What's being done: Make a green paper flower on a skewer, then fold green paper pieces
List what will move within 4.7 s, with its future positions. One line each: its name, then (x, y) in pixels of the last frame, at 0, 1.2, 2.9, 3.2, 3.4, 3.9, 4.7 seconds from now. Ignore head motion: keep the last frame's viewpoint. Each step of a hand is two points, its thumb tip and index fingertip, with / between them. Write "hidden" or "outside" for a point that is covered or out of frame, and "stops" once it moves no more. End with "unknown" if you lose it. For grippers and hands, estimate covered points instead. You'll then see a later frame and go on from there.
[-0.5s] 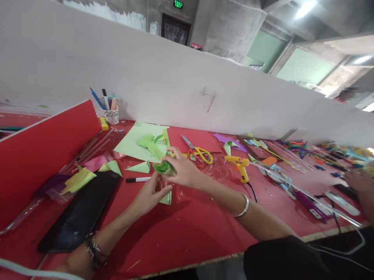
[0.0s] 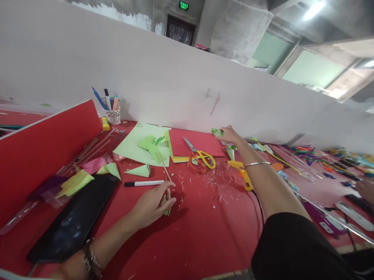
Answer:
layered green paper cone: (217, 133) (219, 140) (215, 137) (214, 137) stops
yellow hot glue gun: (243, 173) (244, 170) (260, 169) stops
left hand: (173, 198)/(175, 189) (168, 207)/(174, 190) (167, 204)/(174, 191) stops
right hand: (216, 138)/(219, 132) (246, 180)/(248, 180) (214, 143)/(214, 139) (215, 144)/(213, 143) (216, 142)/(212, 142) (211, 138)/(209, 136) (213, 132)/(212, 133)

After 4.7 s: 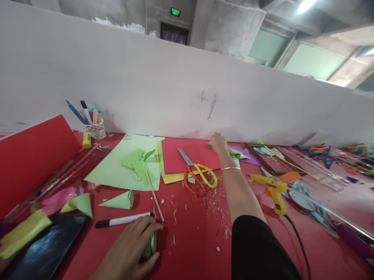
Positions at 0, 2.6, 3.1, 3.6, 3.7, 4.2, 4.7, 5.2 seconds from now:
layered green paper cone: (210, 145) (222, 155) (222, 155) (220, 153) (219, 156) (222, 158) stops
light green paper cone: (150, 244) (150, 247) (151, 247) (143, 230) (140, 232) (143, 236) (150, 226) (159, 217)
small green paper cone: (238, 154) (222, 137) (228, 145) (246, 159) stops
left hand: (151, 249)/(162, 229) (151, 251)/(162, 232) (152, 252)/(163, 233) (151, 232)/(150, 208) (151, 232)/(146, 203) (151, 242)/(145, 201) (152, 239)/(155, 215) (152, 237)/(146, 244)
right hand: (212, 140)/(212, 141) (221, 145)/(225, 142) (231, 150)/(232, 150) (219, 150)/(221, 148) (216, 149)/(218, 146) (157, 229)/(152, 214) (161, 227)/(157, 230) (167, 215)/(168, 217)

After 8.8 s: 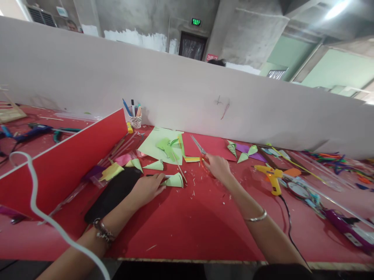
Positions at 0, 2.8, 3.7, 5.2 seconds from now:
yellow and red scissors: (205, 155) (157, 142) stops
left hand: (164, 186)/(163, 178) (158, 141)/(156, 137) (195, 200)/(200, 195) (194, 201)/(199, 195)
right hand: (204, 161)/(206, 161) (196, 177)/(195, 181) (194, 156)/(198, 148) (189, 142)/(188, 144)

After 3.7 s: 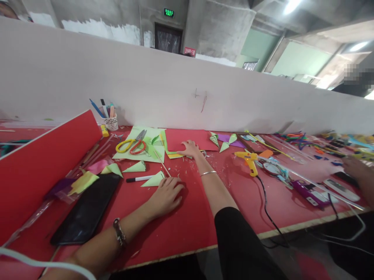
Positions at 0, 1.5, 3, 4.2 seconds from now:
bright green paper sheet: (165, 143) (170, 146) (188, 132) (177, 176)
right hand: (177, 152)/(181, 144) (170, 139)/(169, 142) (225, 109)/(223, 114) (205, 168)/(201, 163)

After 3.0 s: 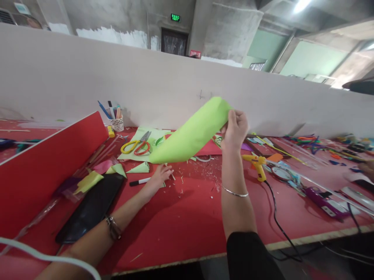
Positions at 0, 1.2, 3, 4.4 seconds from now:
bright green paper sheet: (193, 134) (180, 178) (177, 221) (173, 238)
right hand: (231, 111)/(229, 116) (210, 171)/(205, 166) (195, 199)/(193, 195) (201, 196)/(199, 193)

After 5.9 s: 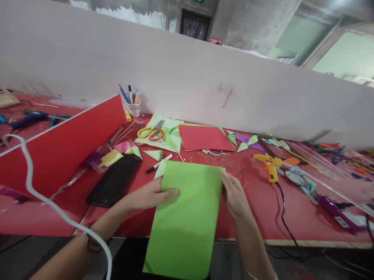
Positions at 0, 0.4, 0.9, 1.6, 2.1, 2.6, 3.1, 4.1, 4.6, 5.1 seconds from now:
bright green paper sheet: (185, 218) (187, 213) (182, 199) (182, 193) (182, 189) (182, 183) (179, 178) (175, 161) (184, 179) (172, 203)
left hand: (179, 192)/(183, 192) (180, 187)/(182, 191) (178, 179)/(178, 176) (175, 185)/(176, 186) (175, 184)/(176, 181) (172, 179)/(173, 183) (168, 175)/(170, 177) (166, 168)/(166, 169) (164, 167)/(165, 173) (193, 178)/(187, 182)
right hand: (219, 173)/(210, 177) (220, 168)/(222, 182) (212, 174)/(211, 187) (213, 176)/(211, 188) (210, 179)/(211, 193) (206, 181)/(211, 196) (205, 184)/(214, 197) (207, 181)/(215, 195) (211, 173)/(212, 184) (198, 181)/(200, 190)

